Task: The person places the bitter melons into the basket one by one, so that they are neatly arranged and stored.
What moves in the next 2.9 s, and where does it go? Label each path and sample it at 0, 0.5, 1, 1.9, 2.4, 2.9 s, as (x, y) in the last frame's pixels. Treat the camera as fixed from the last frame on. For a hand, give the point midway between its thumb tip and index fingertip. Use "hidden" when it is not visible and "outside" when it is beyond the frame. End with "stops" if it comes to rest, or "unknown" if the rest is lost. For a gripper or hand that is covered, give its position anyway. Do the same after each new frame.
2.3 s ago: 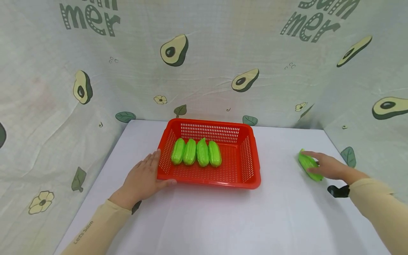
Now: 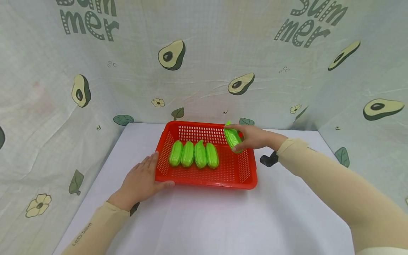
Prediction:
green bitter melon: (233, 138) (226, 146) (224, 152) (223, 156) stops
right hand: (230, 140) (222, 148) (220, 153) (219, 157) (219, 155) (220, 151)

